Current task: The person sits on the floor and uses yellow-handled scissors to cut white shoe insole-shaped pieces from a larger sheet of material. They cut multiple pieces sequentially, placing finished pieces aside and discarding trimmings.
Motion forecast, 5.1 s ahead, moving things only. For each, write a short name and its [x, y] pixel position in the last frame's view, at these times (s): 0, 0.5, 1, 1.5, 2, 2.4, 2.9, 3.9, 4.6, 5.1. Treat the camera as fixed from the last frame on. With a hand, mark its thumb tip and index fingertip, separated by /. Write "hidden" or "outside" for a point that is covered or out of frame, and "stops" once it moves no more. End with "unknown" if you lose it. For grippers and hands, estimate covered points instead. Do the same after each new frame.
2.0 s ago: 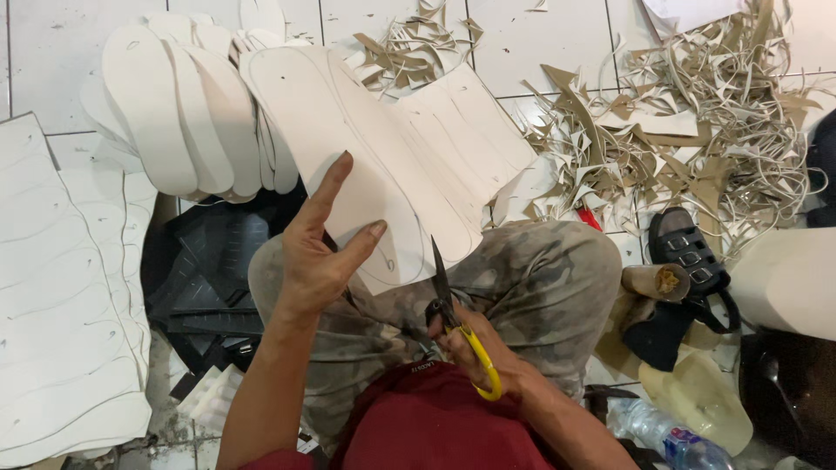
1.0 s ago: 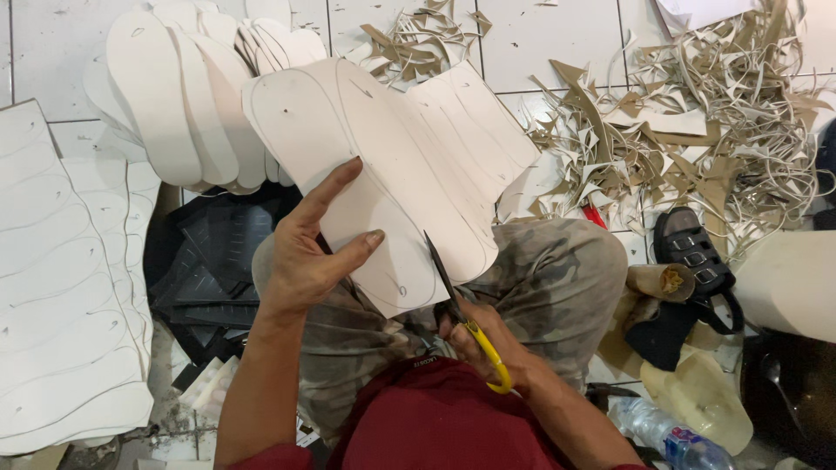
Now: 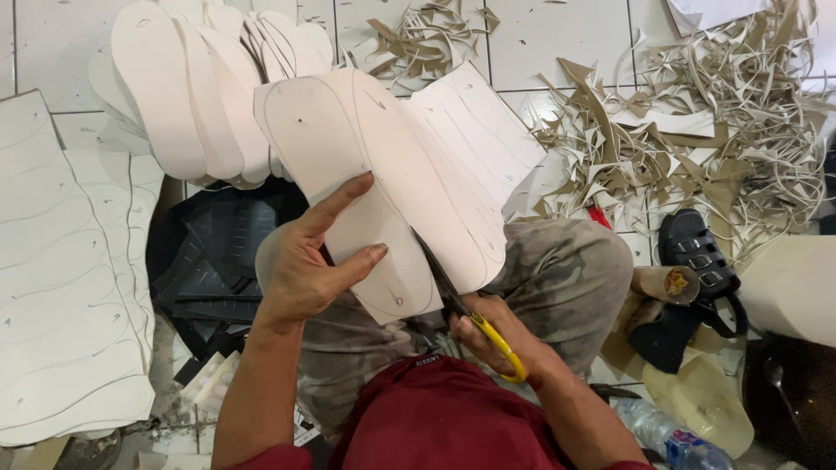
yellow-handled scissors: [468, 313] [449, 317] [442, 308] [445, 308] [444, 306] [443, 307] [436, 312] [437, 292] [429, 283] [432, 282]
white sheet with traced insole outlines: [434, 170] [441, 169] [438, 167] [443, 169] [454, 164] [455, 162] [454, 162] [464, 154] [451, 142] [424, 154]
white insole piece marked 9: [347, 196] [355, 200] [361, 223] [363, 223] [370, 248] [376, 261] [375, 267] [390, 289] [387, 287] [382, 292]
left hand: [385, 247]/[364, 179] [371, 236]/[374, 186] [380, 249]/[371, 182] [383, 253]/[371, 183] [378, 245]/[365, 183] [379, 248]/[365, 183] [382, 247]/[365, 189] [396, 258]/[383, 194] [384, 263]/[385, 241] [379, 259]/[374, 233]
right hand: [462, 319]/[470, 339] [460, 332]/[446, 366] [450, 314]/[419, 327] [450, 309]/[448, 332] [442, 309]/[423, 317] [442, 316]/[431, 325] [427, 327]/[431, 336] [436, 302]/[422, 321] [422, 285]/[406, 295] [431, 285]/[410, 298]

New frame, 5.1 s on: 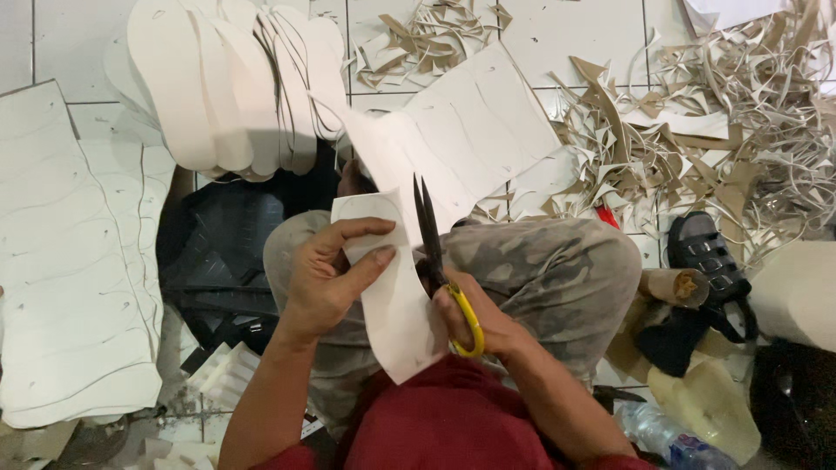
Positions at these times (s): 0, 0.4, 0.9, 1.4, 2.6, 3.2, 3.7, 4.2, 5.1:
yellow-handled scissors: [440, 277] [442, 283] [448, 286] [452, 279] [471, 283] [500, 254] [470, 274] [470, 272] [467, 285]
white insole piece marked 9: [391, 285] [404, 290] [409, 287] [403, 276] [375, 281] [312, 107] [387, 193] [392, 207] [368, 182]
left hand: [388, 252]/[385, 226] [408, 254]/[408, 228] [410, 257]/[405, 224] [417, 262]/[416, 227] [391, 270]/[407, 239] [283, 188]/[251, 177] [433, 220]/[409, 177] [450, 231]/[425, 191] [412, 216]/[383, 174]
right hand: [440, 279]/[418, 293] [438, 301]/[416, 254] [446, 290]/[416, 283] [442, 289]/[434, 260] [463, 291]/[474, 298] [489, 261]/[488, 277] [442, 277]/[435, 284] [456, 284]/[452, 264] [463, 298]/[462, 303]

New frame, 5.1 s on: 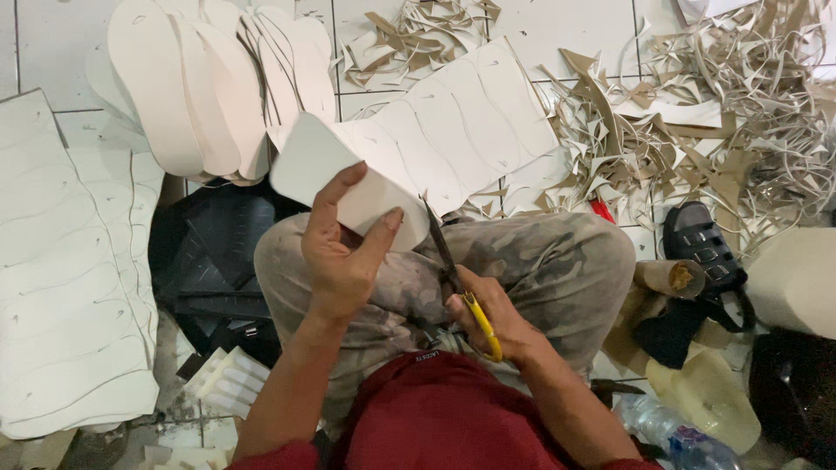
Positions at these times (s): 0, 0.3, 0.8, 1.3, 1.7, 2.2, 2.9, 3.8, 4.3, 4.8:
yellow-handled scissors: [457, 283] [458, 279] [465, 288] [458, 294] [459, 288] [455, 275] [453, 285] [473, 258] [462, 270] [468, 273]
white insole piece marked 9: [350, 183] [332, 169] [332, 161] [323, 151] [345, 163] [355, 177] [364, 191] [358, 190] [407, 225] [399, 227]
left hand: [396, 216]/[364, 173] [410, 226]/[373, 175] [403, 232]/[378, 170] [379, 217]/[350, 154] [396, 227]/[371, 164] [381, 230]/[364, 180] [392, 221]/[360, 166] [365, 216]/[360, 190] [418, 239]/[403, 197] [403, 235]/[395, 202]
right hand: [453, 296]/[453, 301] [444, 295]/[450, 256] [456, 301]/[460, 301] [449, 310]/[460, 309] [450, 295]/[447, 298] [451, 283]/[433, 285] [440, 301]/[421, 274] [469, 266]/[446, 289] [462, 278]/[435, 250] [468, 278]/[446, 277]

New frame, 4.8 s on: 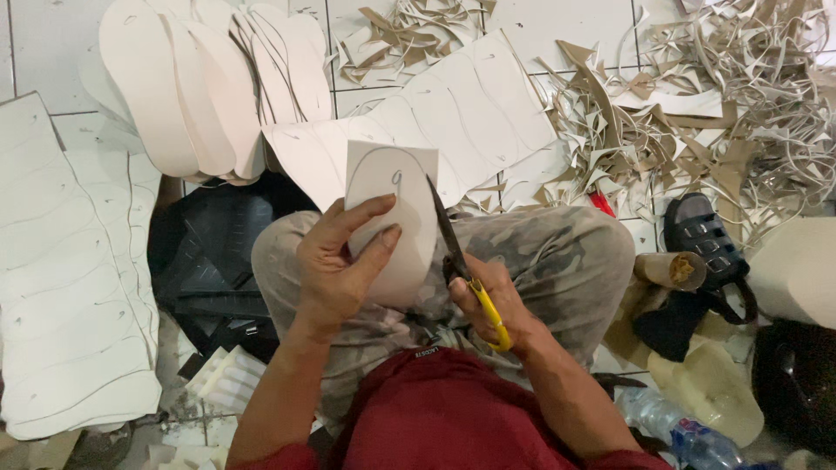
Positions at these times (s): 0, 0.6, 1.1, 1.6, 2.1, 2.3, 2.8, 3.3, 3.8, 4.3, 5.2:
yellow-handled scissors: [465, 270] [468, 268] [476, 272] [487, 273] [488, 273] [487, 273] [491, 276] [499, 253] [471, 268] stops
white insole piece marked 9: [392, 225] [410, 251] [397, 252] [380, 255] [381, 271] [384, 274] [381, 274] [397, 241] [385, 194] [355, 206] [350, 208]
left hand: [396, 233]/[388, 200] [418, 250]/[410, 205] [407, 255]/[407, 209] [394, 260]/[401, 216] [399, 271]/[418, 233] [402, 272]/[422, 235] [398, 274]/[422, 241] [392, 240]/[371, 169] [406, 215]/[387, 182] [439, 222]/[407, 187] [439, 233]/[415, 204]
right hand: [464, 275]/[443, 274] [467, 270]/[437, 247] [472, 282]/[467, 292] [482, 286]/[489, 292] [479, 294]/[496, 293] [478, 295]/[493, 292] [486, 295]/[498, 294] [495, 257]/[497, 278] [462, 263]/[454, 291] [445, 274]/[456, 235] [463, 278]/[447, 247]

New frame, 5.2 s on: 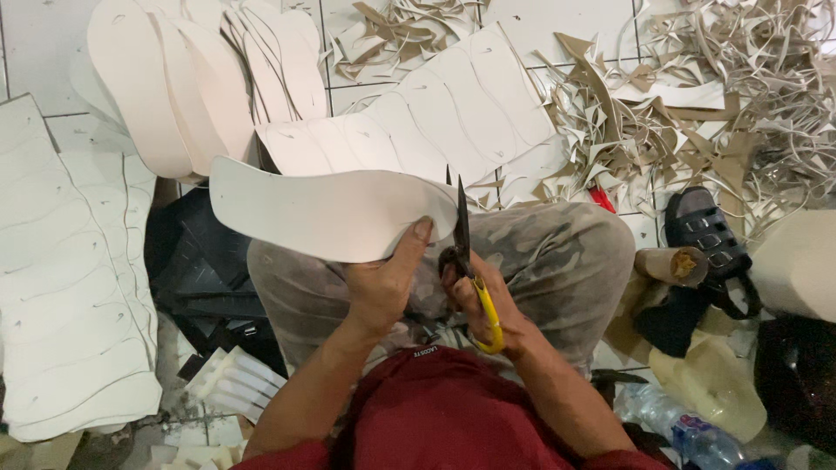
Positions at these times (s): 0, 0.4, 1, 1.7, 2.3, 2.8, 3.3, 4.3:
yellow-handled scissors: [466, 266] [474, 272] [473, 274] [476, 273] [508, 254] [507, 258] [476, 276] [456, 293]
white sheet with traced insole outlines: [413, 128] [413, 128] [413, 128] [413, 128] [413, 128] [413, 128] [429, 145] [372, 147]
white insole piece marked 9: [333, 213] [327, 191] [324, 179] [341, 176] [309, 123] [141, 82] stops
left hand: [434, 233]/[409, 203] [427, 235]/[398, 193] [408, 233]/[389, 188] [413, 248]/[405, 201] [359, 215]/[344, 173] [321, 185]/[287, 147] [389, 208]/[388, 156] [383, 216]/[363, 148]
right hand: [461, 276]/[444, 245] [472, 279]/[455, 283] [469, 286]/[471, 292] [475, 280]/[466, 289] [506, 255]/[492, 280] [504, 257]/[492, 282] [468, 287]/[462, 297] [462, 305]/[453, 321]

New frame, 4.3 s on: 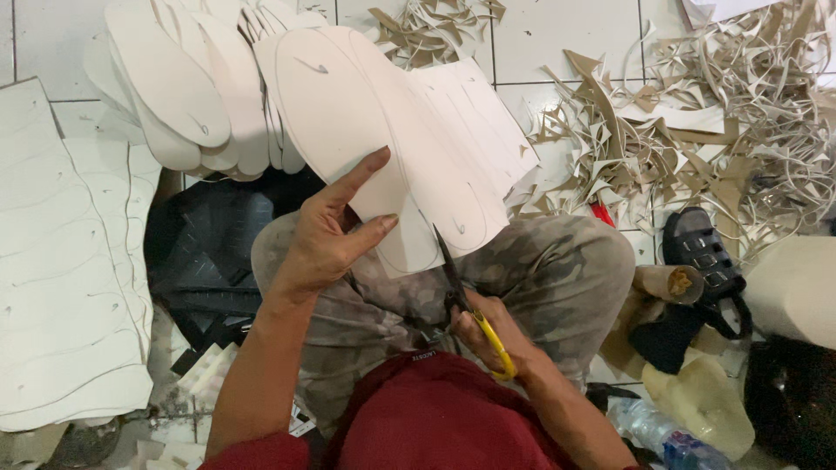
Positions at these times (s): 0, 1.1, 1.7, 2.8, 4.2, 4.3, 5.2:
yellow-handled scissors: [460, 299] [460, 298] [459, 303] [467, 318] [460, 323] [462, 322] [460, 306]
white sheet with traced insole outlines: [402, 150] [400, 161] [414, 180] [412, 197] [405, 192] [404, 193] [420, 203]
left hand: [397, 219]/[382, 150] [395, 239]/[386, 174] [380, 226]/[324, 144] [351, 204]/[360, 136] [351, 220]/[372, 157] [353, 232]/[382, 169] [373, 249]/[400, 185]
right hand: [466, 312]/[456, 327] [453, 306]/[452, 314] [438, 304]/[449, 316] [452, 332]/[447, 331] [462, 350]/[446, 346] [466, 343]/[447, 315] [459, 330]/[466, 333]

